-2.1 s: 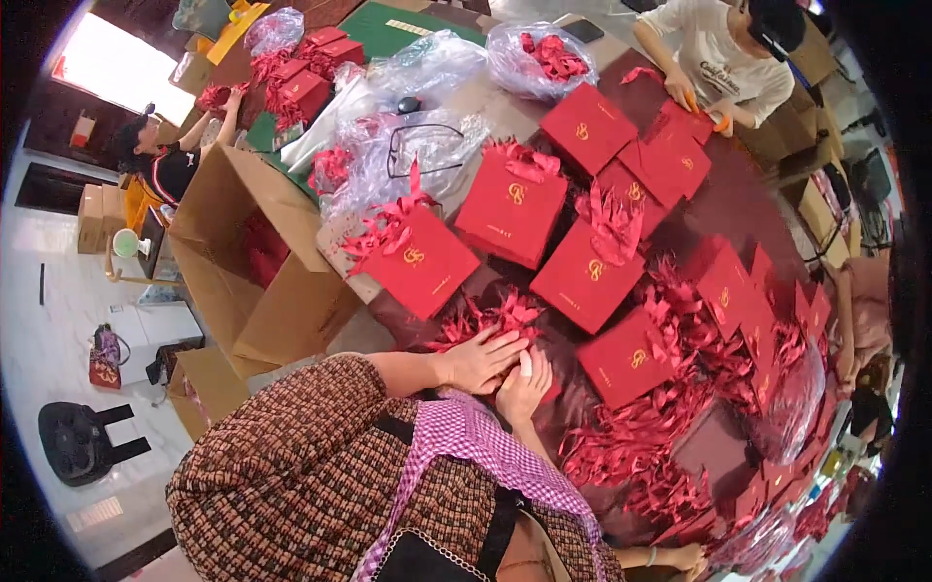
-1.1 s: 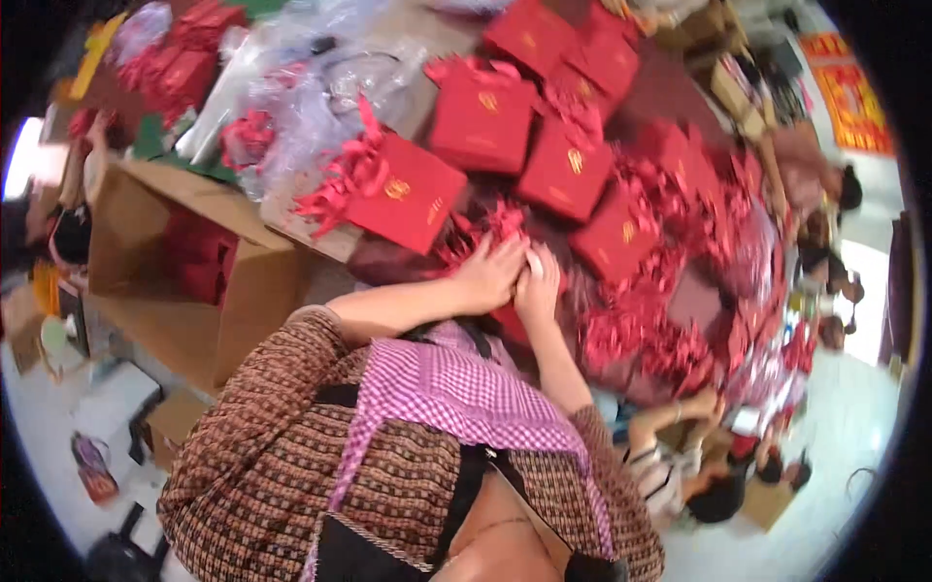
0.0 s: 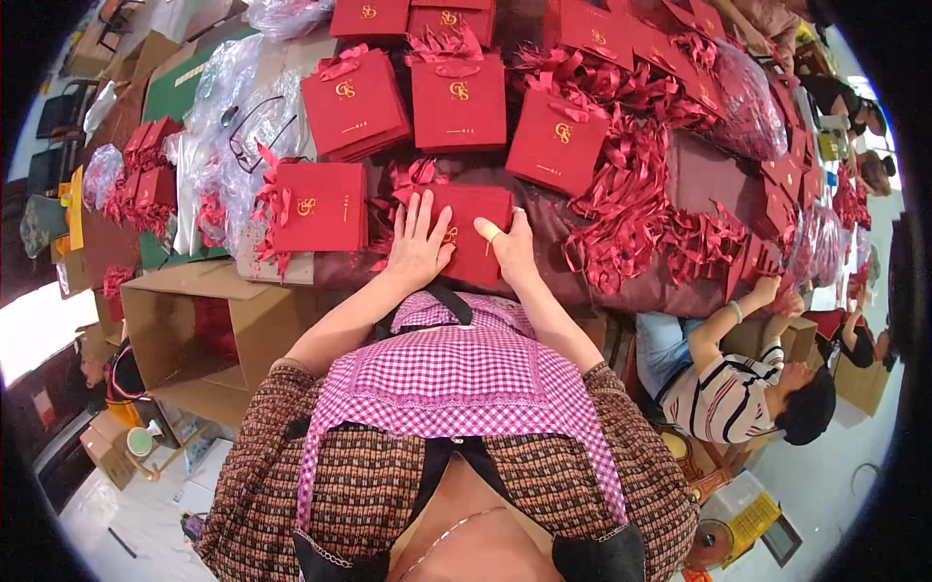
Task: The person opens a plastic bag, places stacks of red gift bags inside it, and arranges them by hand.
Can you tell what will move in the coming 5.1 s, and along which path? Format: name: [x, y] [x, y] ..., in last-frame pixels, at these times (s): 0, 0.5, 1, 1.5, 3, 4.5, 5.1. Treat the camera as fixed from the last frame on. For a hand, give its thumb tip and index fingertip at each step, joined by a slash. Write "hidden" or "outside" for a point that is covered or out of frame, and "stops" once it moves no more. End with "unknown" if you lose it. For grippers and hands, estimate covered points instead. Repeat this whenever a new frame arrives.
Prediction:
left hand: [450, 248]/[449, 210] [451, 251]/[445, 207] [454, 292]/[451, 212] [445, 282]/[453, 221] [396, 186]/[397, 165] [454, 275]/[461, 260] [460, 270]/[450, 201]
right hand: [480, 219]/[493, 208] [484, 220]/[496, 206] [503, 239]/[509, 225] [502, 233]/[493, 219] [485, 230]/[490, 224] [509, 222]/[527, 210] [494, 210]/[506, 196]

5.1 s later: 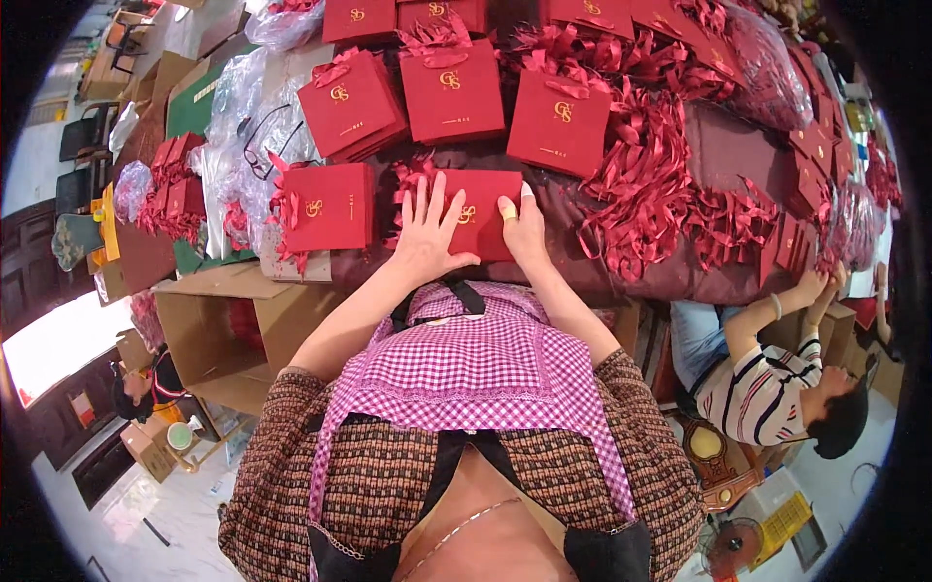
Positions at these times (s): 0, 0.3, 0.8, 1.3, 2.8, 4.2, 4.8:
stack of red gift bags with ribbon handles: [472, 215] [469, 217] [460, 222] [459, 223] [449, 224] stops
clear plastic bag: hidden hidden hidden hidden [215, 195] [209, 199] [171, 171]
left hand: [473, 260]/[456, 191] [468, 261]/[445, 197] [448, 236]/[405, 198] [457, 235]/[412, 210] [214, 215]/[212, 217] [196, 183]/[197, 183] [144, 164]/[142, 169]
right hand: [504, 198]/[516, 182] [499, 201]/[512, 178] [485, 212]/[508, 180] [481, 214]/[509, 183] [591, 199]/[597, 195] [598, 132]/[604, 128] [621, 141]/[626, 135]

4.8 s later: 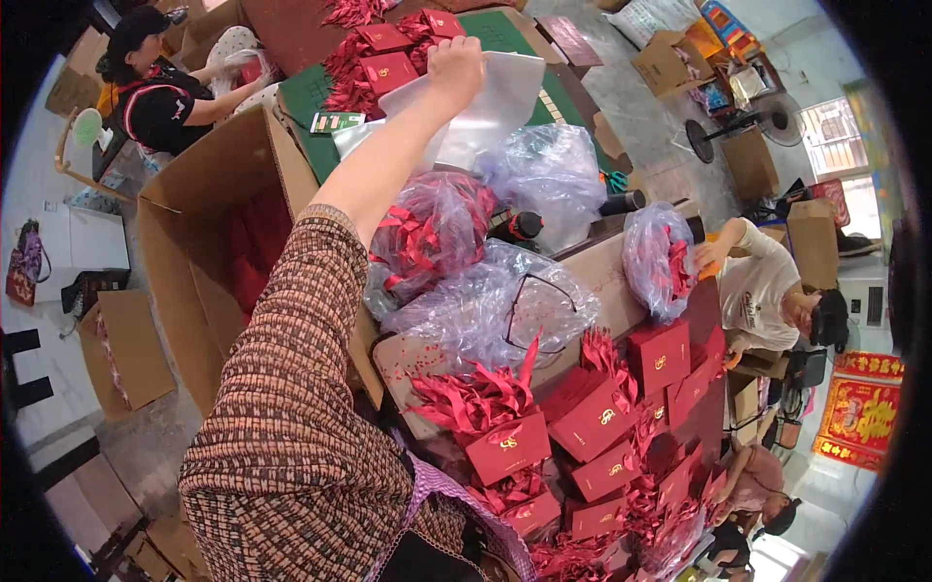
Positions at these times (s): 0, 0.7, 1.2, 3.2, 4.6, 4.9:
clear plastic bag: [469, 109] [612, 329] [617, 477] [598, 504] [518, 471] [496, 467]
left hand: [483, 56]/[472, 50] [572, 474]/[597, 466] [598, 474]/[601, 452] [445, 521]/[473, 461] [412, 414]/[411, 419] [378, 341]/[378, 353]
right hand: [598, 536]/[600, 531] [623, 468]/[622, 436] [615, 505]/[618, 499] [657, 522]/[665, 506] [650, 478]/[651, 465] [632, 468]/[632, 458]

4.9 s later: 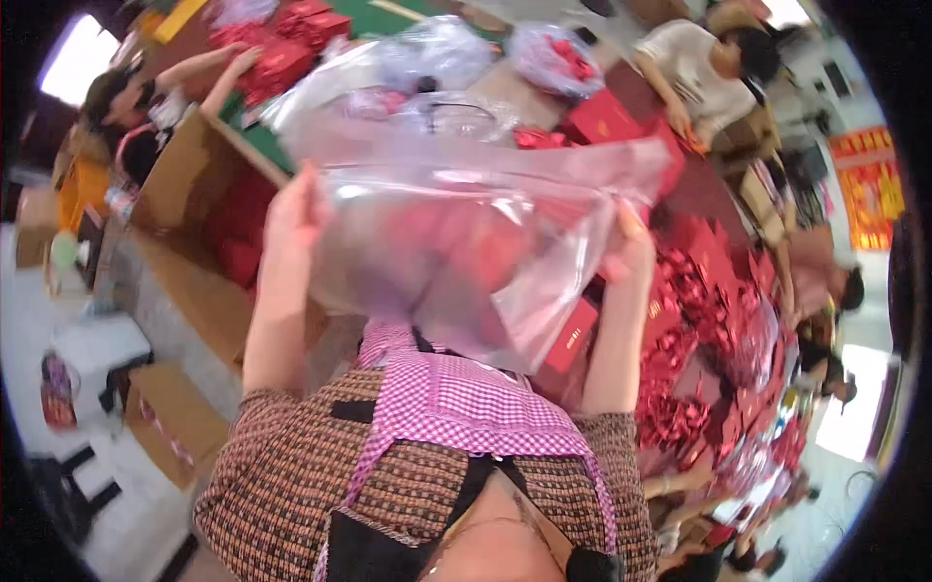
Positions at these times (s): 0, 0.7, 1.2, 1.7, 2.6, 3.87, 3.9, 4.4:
clear plastic bag: [466, 240] [416, 235] [389, 228] [379, 238] [399, 241] [478, 241] [482, 238] [498, 215]
left hand: [311, 164]/[316, 177] [515, 203]/[512, 190] [496, 216]/[497, 222] [472, 222]/[464, 232] [474, 229]/[473, 232] [372, 165]/[376, 170] [372, 161]/[375, 167] [425, 154]/[438, 154]
right hand: [620, 207]/[614, 200] [543, 187]/[541, 184] [517, 198]/[513, 197] [501, 209]/[500, 199] [496, 225]/[493, 231] [607, 241]/[601, 241] [627, 241]/[624, 244] [595, 252]/[595, 248]

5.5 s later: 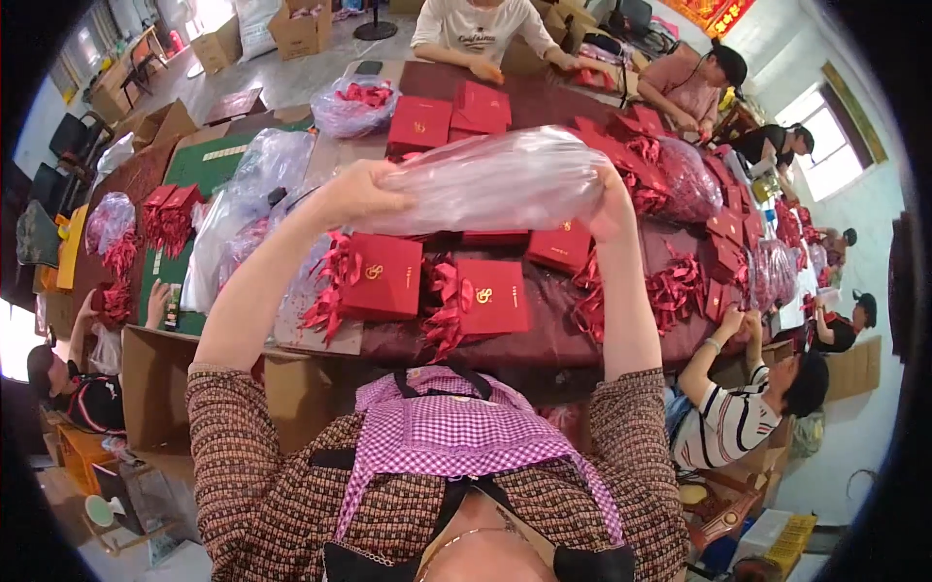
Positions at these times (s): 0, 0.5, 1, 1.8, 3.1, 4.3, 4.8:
clear plastic bag: [492, 182] [507, 178] [531, 132] [494, 204] [280, 355] [368, 367] [374, 373]
left hand: [407, 182]/[406, 183] [407, 138]/[416, 137] [381, 139]/[388, 134] [404, 175]/[411, 171] [198, 351]/[202, 346] [441, 371]/[456, 332] [452, 369]/[461, 337]
right hand: [594, 158]/[575, 154] [608, 169]/[602, 171] [667, 146]/[664, 136] [593, 169]/[580, 169] [488, 302]/[477, 262] [486, 304]/[479, 274] [487, 311]/[481, 278]

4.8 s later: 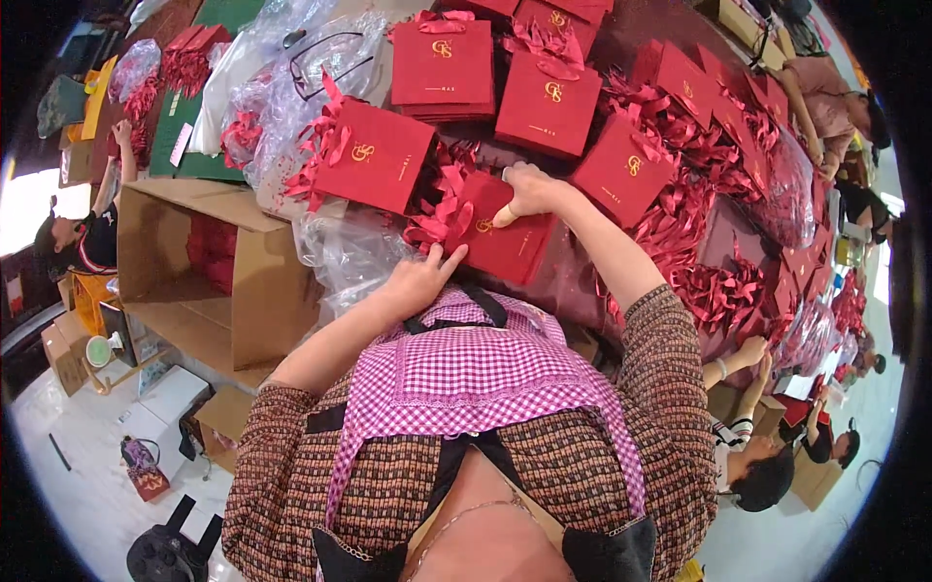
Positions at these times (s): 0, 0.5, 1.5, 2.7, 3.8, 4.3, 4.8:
stack of red gift bags with ribbon handles: [497, 228] [482, 252] [543, 246] [625, 366] [542, 251] [518, 243] [538, 258]
clear plastic bag: [349, 259] [349, 259] [312, 258] [652, 292] [496, 272] [494, 264] [559, 292]
left hand: [439, 277]/[461, 244] [428, 284]/[455, 261] [367, 286]/[366, 267] [730, 153]/[731, 167] [505, 188]/[509, 189] [507, 172]/[506, 178] [533, 339]/[550, 330]
right hand: [500, 227]/[511, 182] [489, 261]/[507, 225] [554, 272]/[574, 248] [620, 388]/[624, 371] [556, 284]/[579, 262] [514, 272]/[544, 251] [529, 282]/[543, 274]

